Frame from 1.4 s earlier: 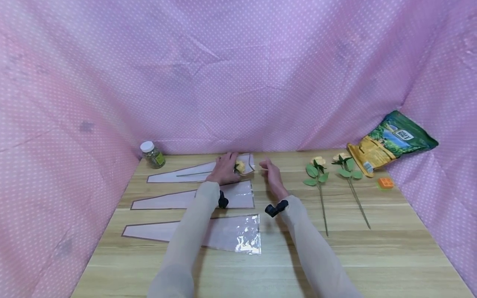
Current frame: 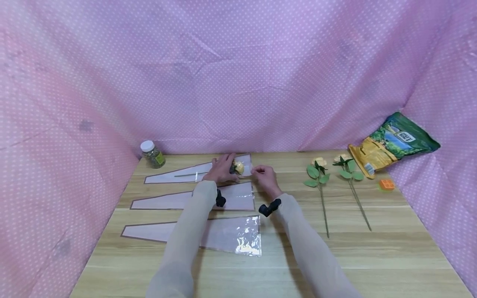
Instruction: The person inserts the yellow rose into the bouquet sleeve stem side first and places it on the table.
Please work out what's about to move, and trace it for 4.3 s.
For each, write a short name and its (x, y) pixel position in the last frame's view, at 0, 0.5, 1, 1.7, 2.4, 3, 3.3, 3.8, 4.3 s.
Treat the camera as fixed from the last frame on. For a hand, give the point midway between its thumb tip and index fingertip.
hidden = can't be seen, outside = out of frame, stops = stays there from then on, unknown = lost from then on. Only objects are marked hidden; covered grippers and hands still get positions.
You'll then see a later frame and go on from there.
left hand: (236, 167) (233, 165) (232, 162) (225, 175) (224, 197) stops
right hand: (250, 173) (251, 171) (255, 169) (258, 180) (251, 200) (250, 202) (250, 200) (247, 197) (247, 185)

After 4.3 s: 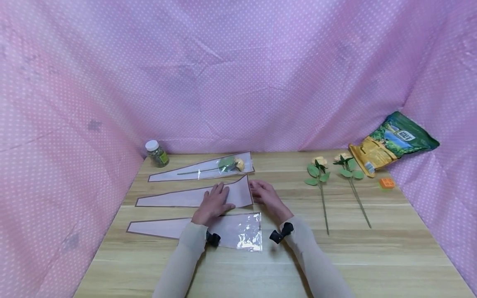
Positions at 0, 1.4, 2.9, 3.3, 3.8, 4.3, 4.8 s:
right hand: (248, 183) (244, 176) (233, 184) (232, 184) (232, 182) (235, 185) (238, 182)

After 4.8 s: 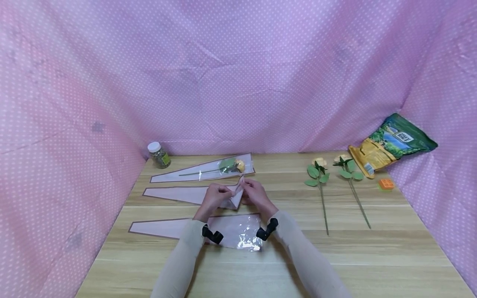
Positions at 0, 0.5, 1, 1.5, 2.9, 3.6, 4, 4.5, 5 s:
right hand: (238, 183) (241, 186) (243, 185) (243, 185) (321, 184) (322, 197) (323, 197) (323, 194) (321, 188)

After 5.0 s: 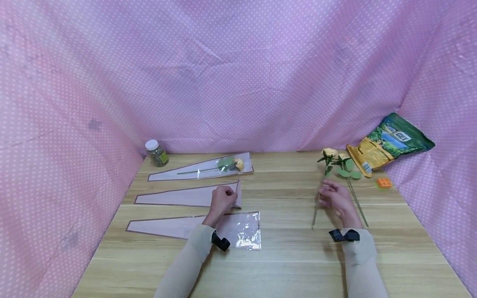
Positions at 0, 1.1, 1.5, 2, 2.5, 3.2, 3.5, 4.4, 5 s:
yellow rose with green stem: (323, 179) (319, 169) (303, 165) (285, 163) (280, 165) (279, 170) (278, 172) (275, 178) (274, 181)
left hand: (234, 198) (236, 198) (237, 198) (237, 199) (240, 199) (241, 199) (242, 199) (245, 198) (246, 198)
right hand: (319, 187) (311, 174) (295, 169) (275, 169) (271, 170) (270, 175) (268, 177) (270, 179) (272, 181)

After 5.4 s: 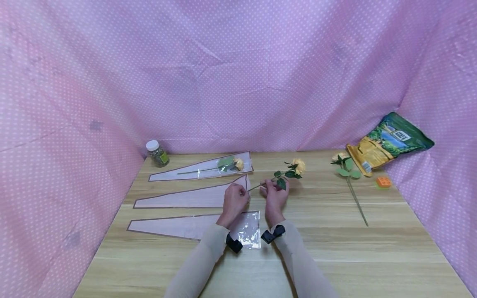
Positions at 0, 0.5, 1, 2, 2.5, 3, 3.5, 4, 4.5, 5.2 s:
clear tapered bouquet sleeve: (197, 198) (197, 198) (197, 197) (198, 198) (199, 197) (202, 193) (204, 191) (205, 191) (200, 200) (199, 202)
yellow rose with green stem: (271, 180) (271, 180) (266, 182) (258, 185) (261, 184) (261, 183) (260, 183) (257, 183) (253, 187) (248, 188)
right hand: (272, 179) (274, 178) (268, 181) (259, 183) (268, 178) (270, 178) (270, 178) (267, 178) (262, 182) (255, 183)

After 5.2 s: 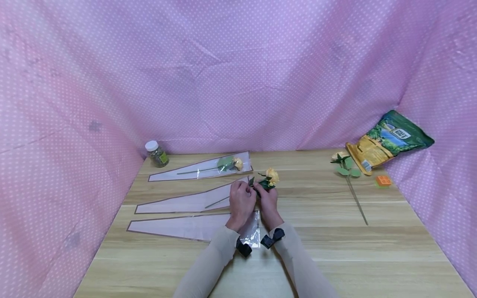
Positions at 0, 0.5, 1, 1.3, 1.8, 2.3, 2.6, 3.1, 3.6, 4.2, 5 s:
left hand: (250, 192) (250, 192) (249, 192) (249, 192) (250, 190) (253, 192) (249, 187) (237, 193) stops
right hand: (255, 183) (266, 178) (271, 177) (271, 179) (264, 179) (263, 179) (264, 178) (264, 178) (266, 177) (264, 180) (270, 177)

